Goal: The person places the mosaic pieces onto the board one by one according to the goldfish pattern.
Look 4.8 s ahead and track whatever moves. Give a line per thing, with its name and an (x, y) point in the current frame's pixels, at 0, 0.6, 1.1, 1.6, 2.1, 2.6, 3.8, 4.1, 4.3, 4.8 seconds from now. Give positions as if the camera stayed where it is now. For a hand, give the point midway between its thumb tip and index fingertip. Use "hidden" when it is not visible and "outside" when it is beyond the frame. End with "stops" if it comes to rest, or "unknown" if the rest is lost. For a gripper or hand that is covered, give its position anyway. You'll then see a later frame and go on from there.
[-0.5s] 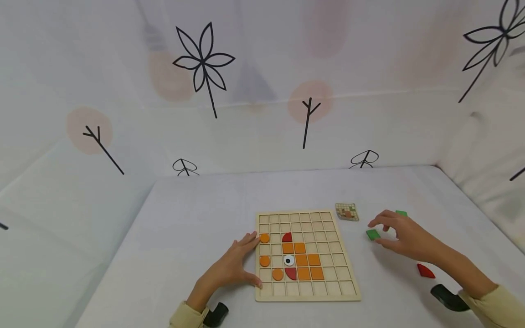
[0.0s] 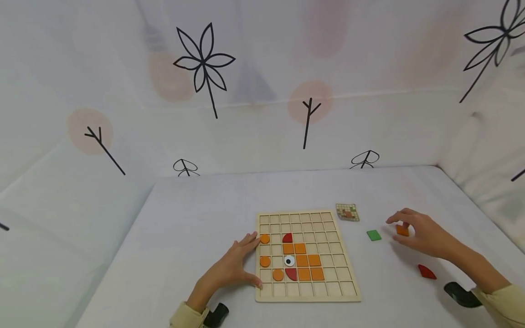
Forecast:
orange square tile: (402, 231) (400, 231) (377, 232) (351, 235) (332, 239) (314, 247) stops
right hand: (398, 233) (407, 233) (384, 234) (360, 238) (339, 242) (322, 249) (377, 257) (401, 264) (415, 270) (433, 285)

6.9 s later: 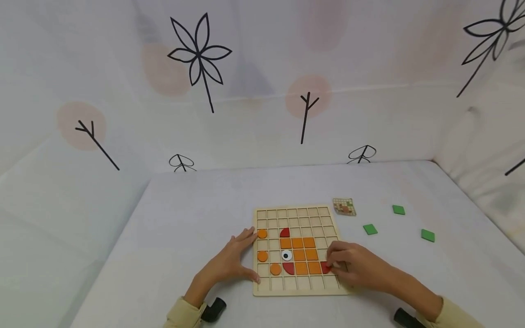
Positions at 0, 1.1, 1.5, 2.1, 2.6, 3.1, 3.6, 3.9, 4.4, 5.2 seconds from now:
green square tile: (370, 230) (371, 230) (363, 231) (332, 222) (321, 221) (316, 221) stops
right hand: (337, 272) (377, 236) (370, 233) (340, 224) (328, 223) (323, 224) (337, 221) (352, 218) (378, 215) (407, 212)

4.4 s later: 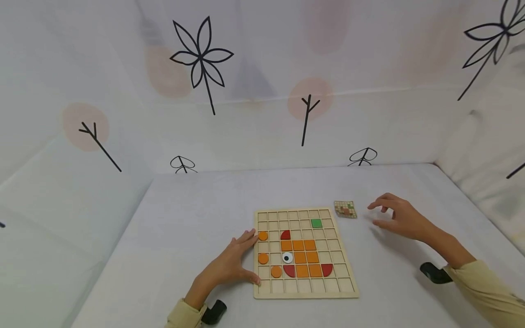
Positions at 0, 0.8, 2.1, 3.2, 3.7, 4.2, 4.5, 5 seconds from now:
green square tile: (400, 213) (400, 213) (348, 222) (319, 232) stops
right hand: (379, 217) (408, 215) (356, 225) (328, 239) (356, 235) (399, 237) (416, 239) (434, 241)

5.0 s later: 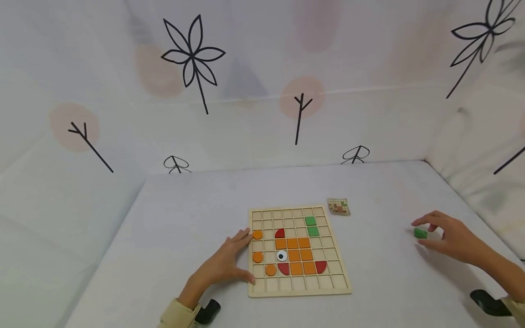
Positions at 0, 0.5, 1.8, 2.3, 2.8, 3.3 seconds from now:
green square tile: (420, 233) (415, 234) (350, 226) (334, 231) (324, 231) hidden
right hand: (425, 236) (423, 235) (356, 229) (342, 234) (333, 236) unknown

